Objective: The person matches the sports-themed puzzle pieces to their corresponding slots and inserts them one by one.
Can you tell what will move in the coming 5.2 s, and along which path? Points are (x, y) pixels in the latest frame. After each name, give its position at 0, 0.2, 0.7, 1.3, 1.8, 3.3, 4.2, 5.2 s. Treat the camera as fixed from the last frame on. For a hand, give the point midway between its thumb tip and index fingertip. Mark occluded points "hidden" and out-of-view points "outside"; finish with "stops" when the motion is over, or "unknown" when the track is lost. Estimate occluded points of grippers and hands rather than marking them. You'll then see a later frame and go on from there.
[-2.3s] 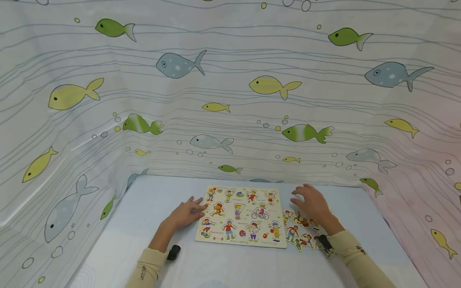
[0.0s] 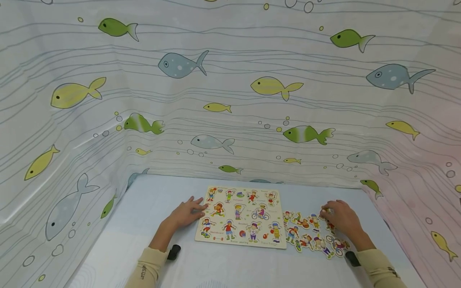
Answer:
puzzle piece of child in purple with a bat: (326, 213) (326, 213) (325, 213) (322, 210) (314, 207) (254, 203) (242, 207) (238, 210)
right hand: (319, 214) (320, 215) (320, 214) (318, 210) (310, 207) (248, 207) (236, 208) (232, 212)

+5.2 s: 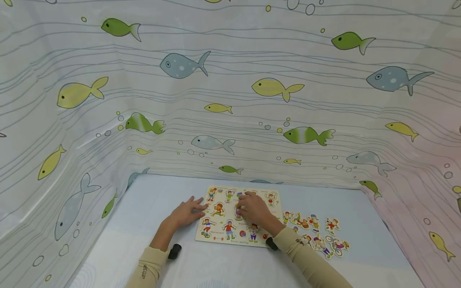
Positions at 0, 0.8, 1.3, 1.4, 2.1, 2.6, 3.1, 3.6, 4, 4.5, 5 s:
right hand: (232, 212) (233, 211) (238, 205) (240, 204) (258, 202) (268, 204) (277, 207) (281, 213) (282, 215) (283, 220) (283, 220)

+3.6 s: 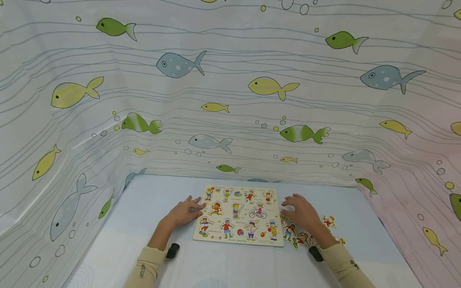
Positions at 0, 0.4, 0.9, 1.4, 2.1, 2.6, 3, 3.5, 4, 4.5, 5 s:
puzzle piece of child in green shirt: (284, 218) (284, 218) (285, 216) (285, 216) (284, 215) (285, 214) (284, 213) (282, 211) (278, 208) (274, 204) (270, 201)
right hand: (279, 211) (279, 214) (280, 218) (280, 218) (281, 218) (282, 216) (282, 215) (279, 213) (276, 210) (271, 208) (266, 206)

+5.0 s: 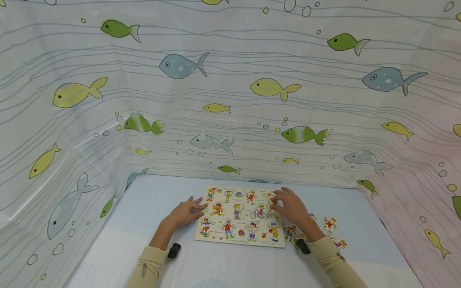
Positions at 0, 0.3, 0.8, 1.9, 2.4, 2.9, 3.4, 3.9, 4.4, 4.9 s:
puzzle piece of child in green shirt: (272, 202) (269, 200) (263, 199) (252, 198) (248, 198) (244, 197) (239, 196) (233, 196) (230, 195) (228, 195)
right hand: (268, 207) (265, 206) (259, 203) (247, 203) (244, 201) (239, 199) (235, 197) (230, 195) (227, 195) (226, 194)

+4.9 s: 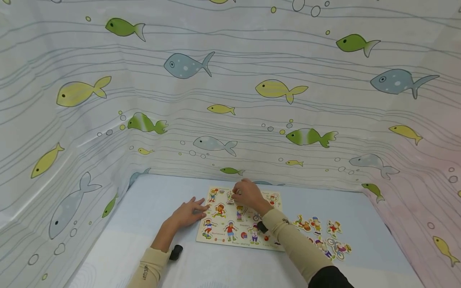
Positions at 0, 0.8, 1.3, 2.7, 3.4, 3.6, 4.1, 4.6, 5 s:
right hand: (228, 195) (226, 196) (226, 197) (233, 195) (243, 197) (247, 199) (256, 203) (265, 206) (272, 208)

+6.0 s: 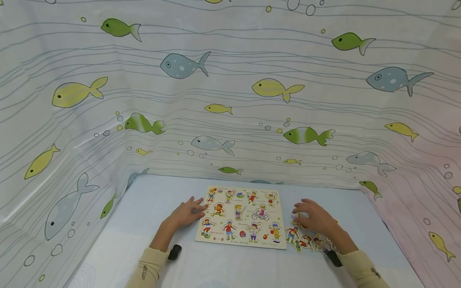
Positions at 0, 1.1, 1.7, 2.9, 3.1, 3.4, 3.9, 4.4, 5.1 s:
puzzle piece of runner in orange: (301, 221) (300, 221) (299, 220) (298, 218) (298, 217) (297, 215) (285, 210) (274, 207) (254, 208)
right hand: (290, 219) (296, 224) (297, 226) (297, 223) (299, 221) (296, 218) (283, 211) (270, 209) (252, 210)

